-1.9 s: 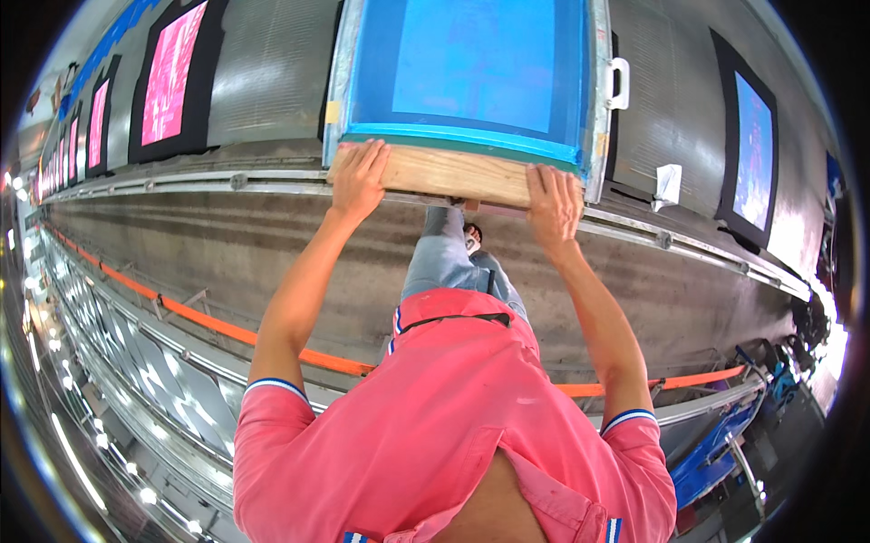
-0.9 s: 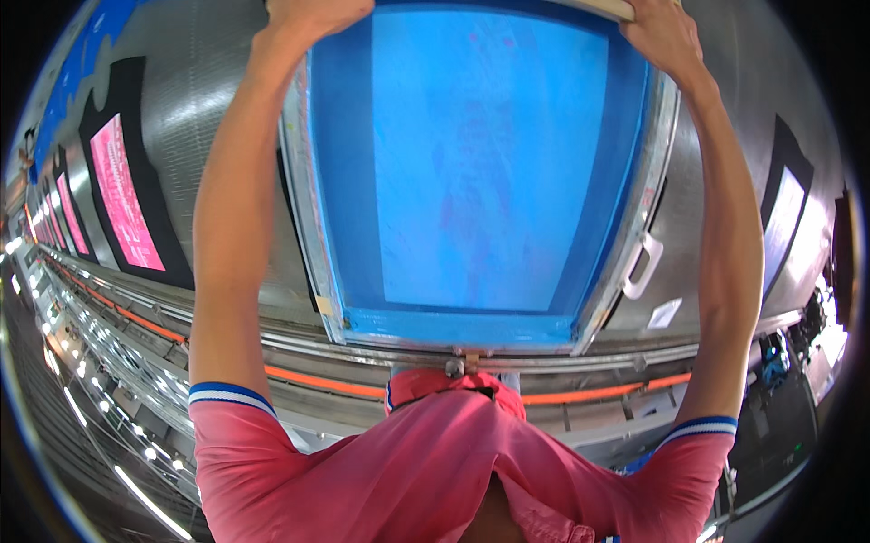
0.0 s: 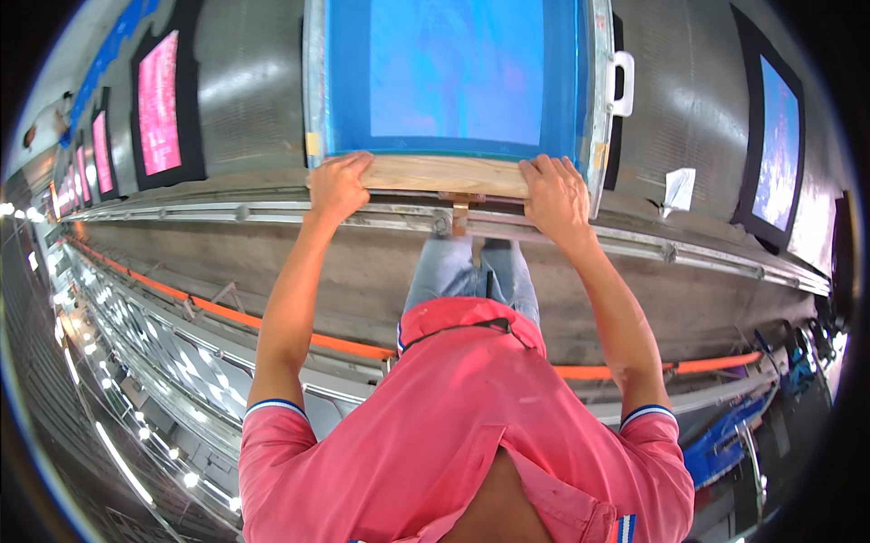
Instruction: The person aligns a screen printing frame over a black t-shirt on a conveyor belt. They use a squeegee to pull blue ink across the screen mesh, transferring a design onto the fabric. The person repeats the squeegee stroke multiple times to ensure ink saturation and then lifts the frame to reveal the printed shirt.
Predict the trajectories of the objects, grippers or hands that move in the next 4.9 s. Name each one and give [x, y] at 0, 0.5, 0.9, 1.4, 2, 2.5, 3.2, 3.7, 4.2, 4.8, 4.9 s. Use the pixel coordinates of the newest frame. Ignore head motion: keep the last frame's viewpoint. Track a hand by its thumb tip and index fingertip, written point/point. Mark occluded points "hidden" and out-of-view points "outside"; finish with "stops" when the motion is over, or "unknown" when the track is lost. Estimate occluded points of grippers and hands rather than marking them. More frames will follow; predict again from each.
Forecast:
wooden squeegee: [446, 175] [452, 165] [451, 168] [326, 163] [205, 178] [188, 181] [181, 180] [183, 175] [177, 176] [170, 184] [168, 186]
screen printing frame with blue mesh: [455, 71] [454, 43] [461, 50] [327, 31] [210, 67] [196, 80] [194, 81] [197, 85] [188, 93] [177, 98] [177, 98]
left hand: [354, 180]/[368, 159] [415, 167]/[422, 146] [429, 177]/[436, 158] [307, 179]/[309, 155] [182, 187]/[186, 175] [170, 190]/[173, 178] [167, 187]/[170, 176] [169, 182]/[174, 173] [178, 181]/[179, 170] [170, 187]/[168, 176] [169, 189]/[167, 177]
right hand: [531, 192]/[526, 164] [614, 53]/[617, 48] [646, 46]/[644, 41] outside [229, 51]/[246, 41] [211, 75]/[225, 68] [200, 82]/[211, 74] [216, 75]/[223, 72] [207, 85]/[215, 73] [277, 110]/[288, 114] [275, 113]/[285, 118]

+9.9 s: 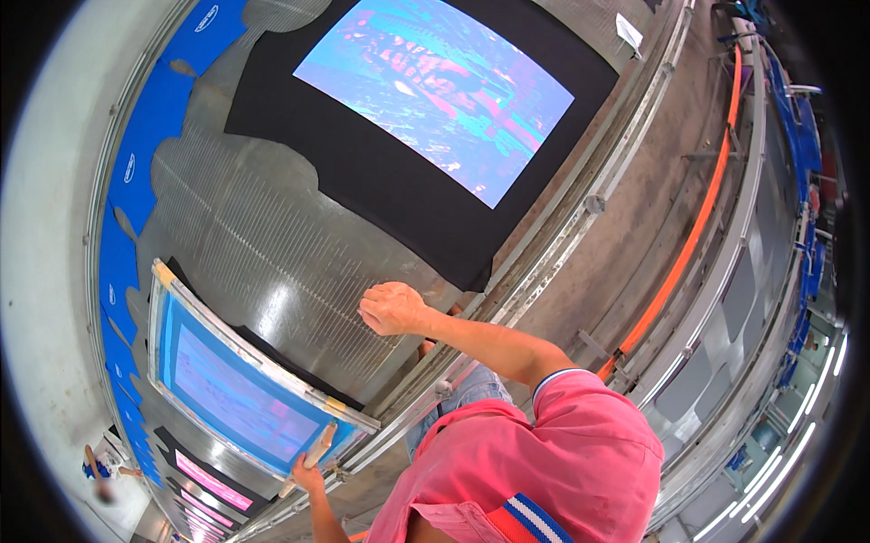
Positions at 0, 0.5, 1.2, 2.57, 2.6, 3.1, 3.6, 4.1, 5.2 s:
wooden squeegee: [311, 456] [310, 456] [312, 442] [310, 443] [312, 442] [267, 430] [168, 347] [207, 383] [268, 431]
screen printing frame with blue mesh: [242, 387] [242, 387] [246, 378] [273, 375] [274, 374] [265, 385] stops
left hand: [313, 459]/[302, 452] [314, 458]/[302, 452] [313, 457]/[303, 450] [301, 455]/[302, 446] [301, 453]/[302, 444] [259, 442]/[261, 435] [171, 378]/[165, 369] [205, 414]/[199, 401] [259, 456]/[256, 445]
right hand: [363, 312]/[372, 311] [365, 313]/[374, 311] [270, 362]/[266, 334] [268, 325]/[271, 313] [268, 324]/[271, 312] [235, 370]/[237, 350] [171, 306]/[168, 298] [214, 344]/[206, 339] [282, 404]/[280, 400]

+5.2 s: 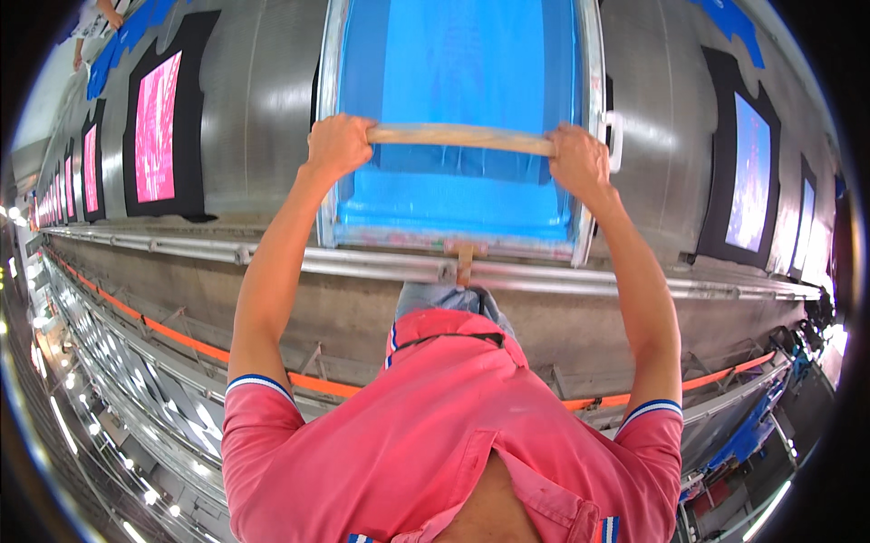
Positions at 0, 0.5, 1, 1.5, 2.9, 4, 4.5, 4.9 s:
wooden squeegee: [459, 137] outside [463, 49] [452, 227] outside [451, 216] [440, 228] [293, 206]
screen printing frame with blue mesh: [462, 102] [462, 102] [462, 102] [462, 102] [462, 102] [460, 117] [462, 95] [335, 71]
left hand: [359, 142]/[373, 129] outside [363, 56]/[380, 40] [359, 219]/[373, 197] outside [379, 219]/[383, 197] [403, 236]/[413, 214] [267, 218]/[274, 201]
right hand: [560, 148]/[551, 141] outside [566, 63]/[550, 49] [544, 239]/[536, 221] [566, 5]/outside [588, 141]/[614, 120] [634, 89]/[636, 108] [479, 36]/[499, 54]

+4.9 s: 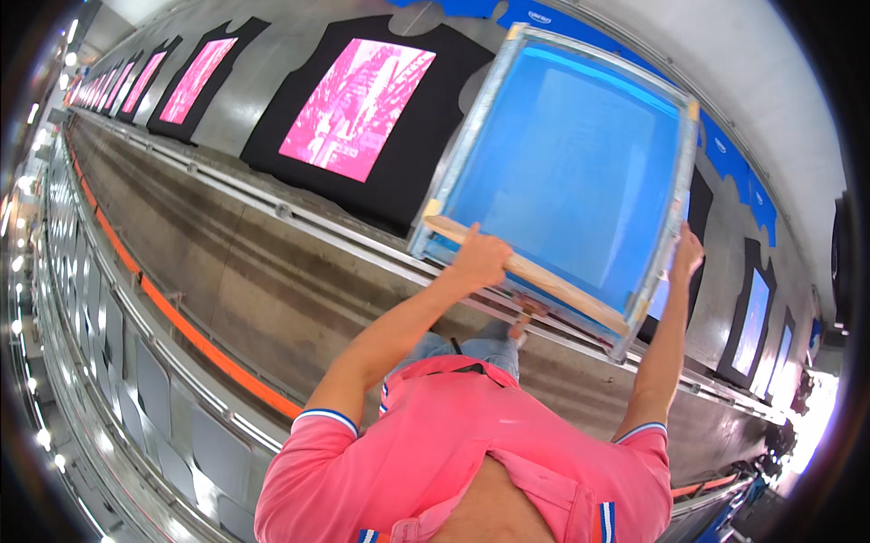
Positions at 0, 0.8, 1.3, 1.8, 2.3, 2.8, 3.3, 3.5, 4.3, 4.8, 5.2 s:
wooden squeegee: [527, 271] [334, 202] [331, 198] [332, 195] [329, 193] [310, 192] [303, 198] [297, 201] [295, 196] [300, 190] [313, 185]
screen printing frame with blue mesh: [571, 183] [393, 122] [397, 125] [395, 124] [391, 126] [375, 120] stops
left hand: [492, 269]/[501, 257] [301, 190]/[310, 180] [304, 188]/[319, 183] [307, 186]/[321, 182] [307, 181]/[317, 180] [290, 181]/[299, 173] [286, 183]/[291, 177] [282, 184]/[286, 179] [276, 180]/[282, 172] [282, 178]/[289, 169] [290, 177]/[299, 171]
right hand: [679, 221]/[676, 232] [478, 144]/[486, 155] [470, 141]/[478, 152] [479, 143]/[480, 149] [470, 148]/[468, 153] [449, 143]/[447, 146] [442, 146]/[447, 145] [439, 147]/[446, 146] [434, 146]/[437, 144] [439, 147]/[444, 142] [446, 147]/[448, 145]

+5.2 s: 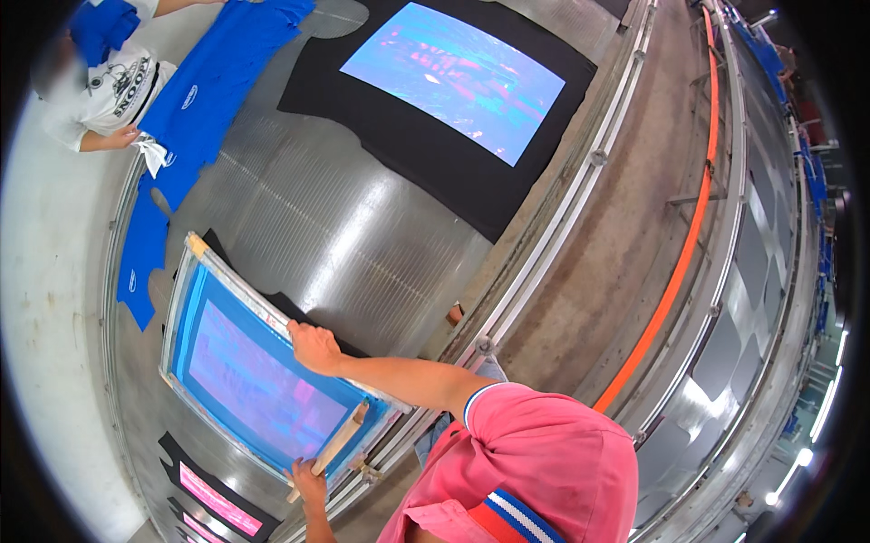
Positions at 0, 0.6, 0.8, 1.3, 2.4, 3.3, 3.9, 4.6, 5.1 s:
wooden squeegee: [330, 449] [339, 435] [341, 439] [339, 431] [191, 327] [250, 383] [344, 446] [229, 364] [197, 315]
screen printing frame with blue mesh: [265, 377] [272, 353] [280, 344] [287, 351] [299, 364] stops
left hand: [322, 470]/[316, 461] [331, 449]/[326, 439] [333, 454]/[329, 441] [327, 446]/[328, 439] [187, 356]/[182, 349] [242, 424]/[235, 406] [325, 476]/[316, 463] [220, 409]/[218, 398] [185, 374]/[184, 367]
right hand: [299, 336]/[297, 332] [305, 298]/[308, 291] [305, 284]/[307, 278] [302, 286]/[301, 279] [208, 274]/[204, 266] [269, 333]/[262, 333] [381, 409]/[365, 409] [245, 311]/[242, 307] [209, 268]/[205, 267]

